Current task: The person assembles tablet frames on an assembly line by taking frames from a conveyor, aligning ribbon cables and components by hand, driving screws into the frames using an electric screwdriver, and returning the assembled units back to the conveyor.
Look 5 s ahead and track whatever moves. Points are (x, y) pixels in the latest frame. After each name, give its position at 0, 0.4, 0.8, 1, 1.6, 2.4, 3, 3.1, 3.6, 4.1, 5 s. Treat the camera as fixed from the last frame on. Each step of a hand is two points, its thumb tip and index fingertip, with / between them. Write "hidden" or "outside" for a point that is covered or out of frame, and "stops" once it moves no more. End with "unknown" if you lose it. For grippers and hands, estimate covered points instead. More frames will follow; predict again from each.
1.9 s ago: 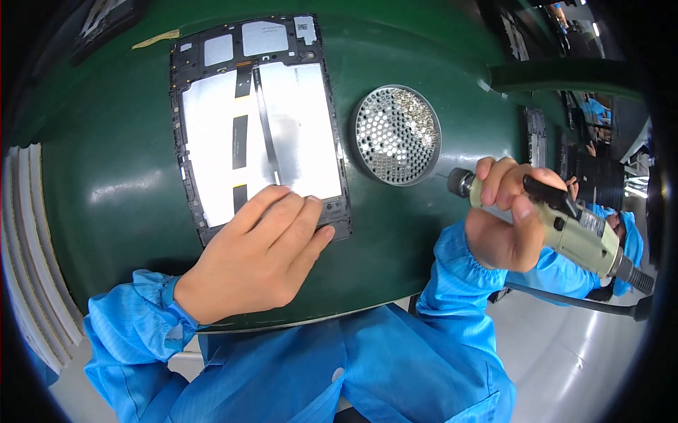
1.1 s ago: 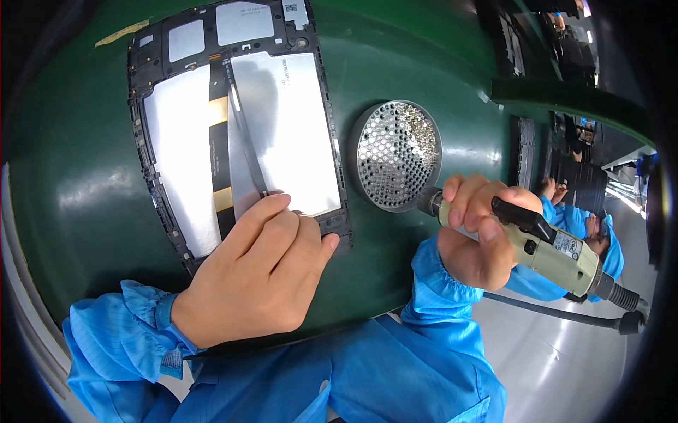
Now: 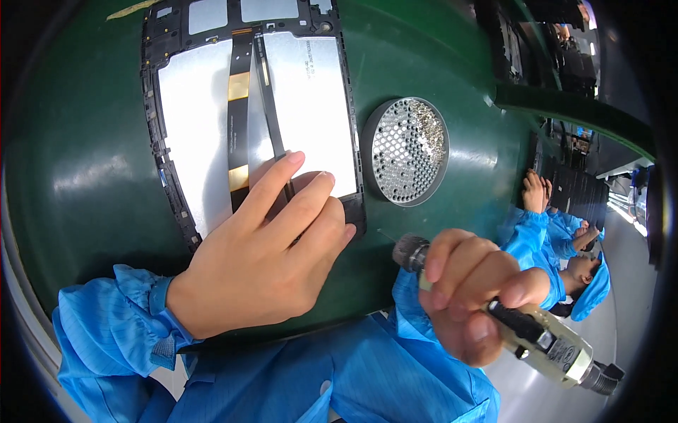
pale green electric screwdriver: (514, 323) (507, 305) (505, 286) (514, 279) (530, 244) (526, 242) (518, 326) (490, 342) (467, 354) (499, 335) (535, 308)
black and silver tablet frame: (254, 116) (258, 117) (272, 111) (273, 109) (254, 105) (251, 110) (264, 111) (253, 115) (235, 121) (231, 120) (251, 124)
left hand: (317, 252)/(335, 232) (323, 252)/(334, 231) (333, 242)/(344, 222) (335, 241)/(350, 223) (308, 246)/(335, 230) (310, 241)/(334, 227) (306, 251)/(320, 233) (304, 255)/(314, 236) (303, 256)/(308, 237) (305, 256)/(306, 242) (303, 253)/(314, 236)
right hand: (476, 335)/(520, 293) (445, 302)/(501, 269) (453, 293)/(487, 253) (470, 286)/(501, 243) (492, 225)/(520, 191) (484, 220)/(514, 189) (478, 329)/(524, 289) (436, 339)/(481, 301) (405, 340)/(443, 303) unknown

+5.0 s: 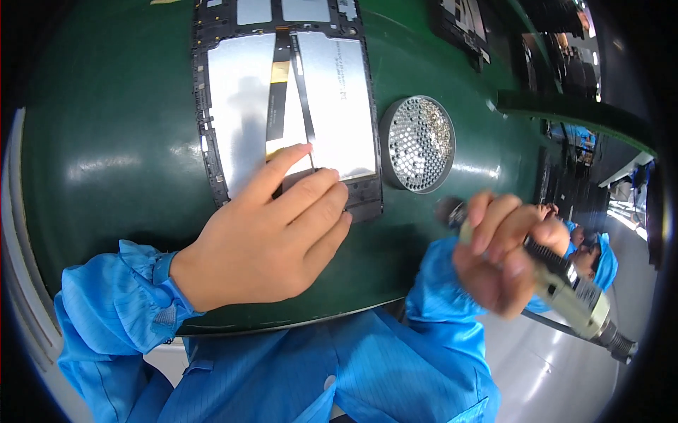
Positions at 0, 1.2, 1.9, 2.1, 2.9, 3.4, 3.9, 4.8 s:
pale green electric screwdriver: (540, 273) (532, 214) (530, 181) (525, 172) (523, 178) (517, 173) (539, 169) (535, 180)
black and silver tablet frame: (287, 106) (306, 97) outside outside stops
black and silver tablet frame: (462, 21) (462, 21) (462, 21) (462, 21) outside outside (323, 115) (285, 109)
left hand: (319, 236)/(331, 220) (311, 224)/(323, 207) outside (370, 7)/outside (376, 15)/outside outside (220, 197)/(235, 157) (308, 231)/(321, 215)
right hand: (509, 268)/(547, 226) (510, 199)/(531, 174) (510, 167)/(522, 146) (505, 159)/(519, 141) (502, 163)/(518, 146) (496, 164)/(512, 143) (516, 159)/(525, 136) (516, 165)/(524, 138)

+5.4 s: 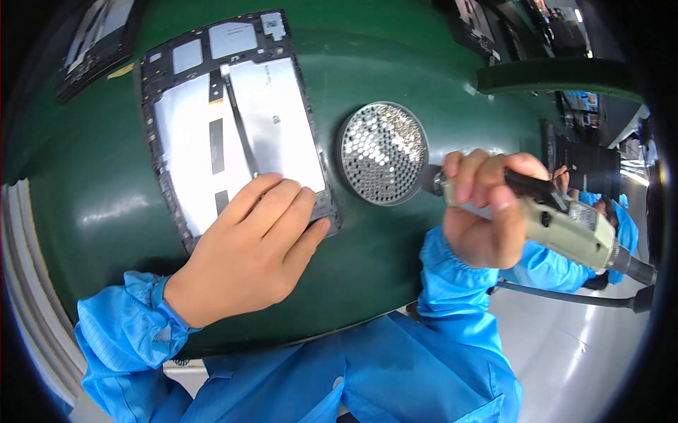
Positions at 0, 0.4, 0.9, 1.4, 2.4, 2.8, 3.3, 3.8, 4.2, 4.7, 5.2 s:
pale green electric screwdriver: (535, 217) (513, 187) (506, 187) (470, 264) (450, 248) (524, 184) (512, 190) (510, 196) (511, 192) (492, 297) (427, 303)
black and silver tablet frame: (235, 132) (235, 127) (234, 133) (243, 132) (253, 126) (246, 128) (227, 132) (225, 131) (223, 130) (241, 133) (242, 135)
left hand: (299, 251)/(321, 226) (295, 249)/(321, 229) (299, 241)/(322, 225) (314, 238)/(326, 221) (325, 233)/(324, 216) (310, 235)/(327, 215) (294, 248)/(314, 229) (294, 247)/(313, 232) (295, 243)/(311, 228) (290, 247)/(299, 235) (294, 249)/(296, 236)
right hand: (504, 200)/(521, 149) (471, 178)/(489, 137) (461, 177)/(480, 135) (440, 289)/(475, 235) (395, 263)/(420, 220) (494, 184)/(511, 139) (462, 190)/(484, 143) (455, 192)/(479, 147) (457, 189)/(481, 141) (458, 307)/(497, 255) (385, 305)/(418, 255)

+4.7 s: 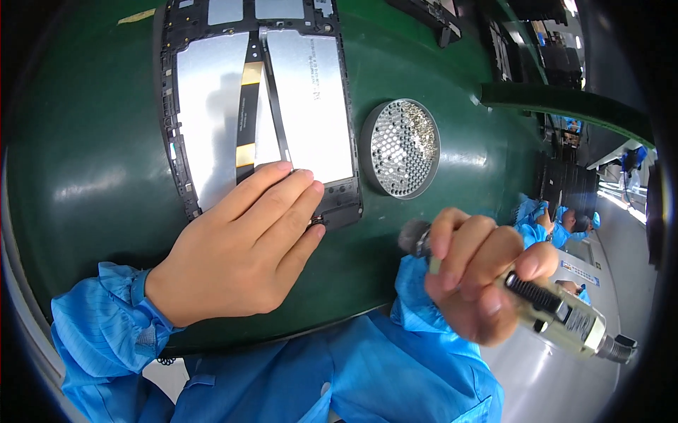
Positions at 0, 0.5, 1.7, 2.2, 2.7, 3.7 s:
pale green electric screwdriver: (524, 299) (489, 306) (532, 267) (534, 234) (530, 223) (520, 218)
black and silver tablet frame: (260, 108) (246, 112) (255, 111) (281, 111) (291, 102) outside
left hand: (296, 241)/(307, 228) (300, 243)/(304, 229) (304, 234)/(314, 210) (289, 240)/(306, 215) (281, 236)/(301, 213) (153, 131)/(190, 84)
right hand: (490, 307)/(534, 265) (438, 309)/(484, 265) (495, 257)/(535, 223) (501, 221)/(526, 194) (498, 208)/(522, 183) (486, 201)/(508, 182)

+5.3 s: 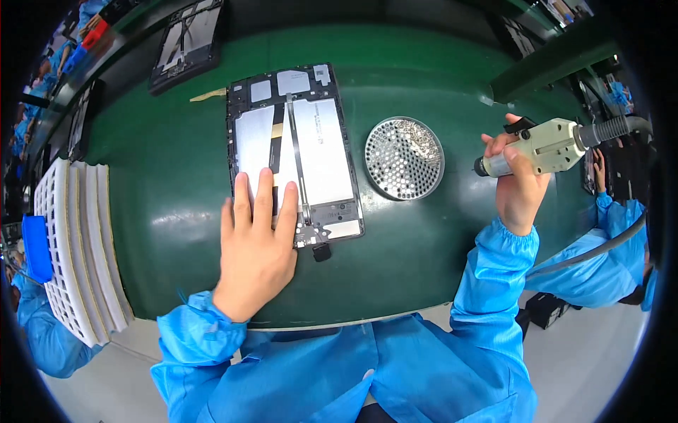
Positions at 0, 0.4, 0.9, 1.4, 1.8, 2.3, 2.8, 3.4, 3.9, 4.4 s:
pale green electric screwdriver: (538, 148) (520, 147) (547, 156) (538, 163) (536, 161) (515, 188) (483, 154) (482, 158) (484, 162) (488, 161)
black and silver tablet frame: (292, 155) (312, 152) (312, 149) (299, 161) (302, 162) (304, 152) (306, 154) (307, 154) (313, 155) (313, 155)
left hand: (270, 233)/(287, 188) (318, 263)/(328, 257) (333, 242)/(342, 232) (337, 249)/(339, 237) (343, 251)/(347, 235) (338, 240)/(356, 226) (337, 241)/(362, 230) (333, 243)/(362, 228) (333, 266)/(366, 230) unknown
right hand: (507, 151)/(511, 119) (484, 154)/(497, 122) (514, 154)/(517, 123) (514, 160)/(511, 122) (512, 158)/(509, 121) (481, 190)/(491, 146) (452, 162)/(462, 121) (450, 162)/(459, 124) stops

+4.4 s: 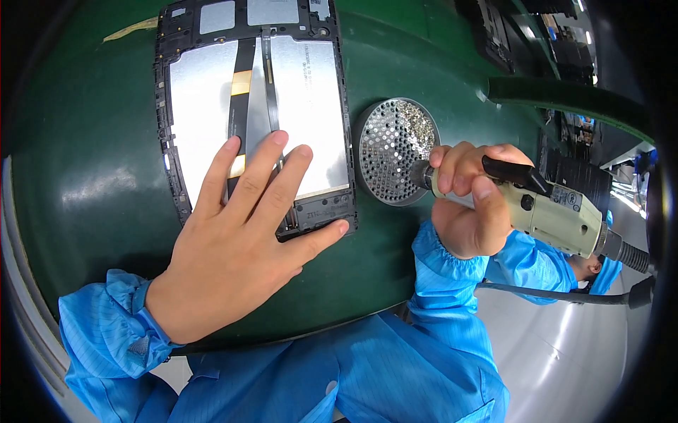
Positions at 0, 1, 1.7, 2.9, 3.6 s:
pale green electric screwdriver: (527, 201) (525, 207) (509, 314) (493, 329) (535, 219)
right hand: (480, 183)/(501, 145) (481, 190)/(501, 150) (472, 319)/(506, 276) (415, 312)/(450, 270) (481, 197)/(511, 154)

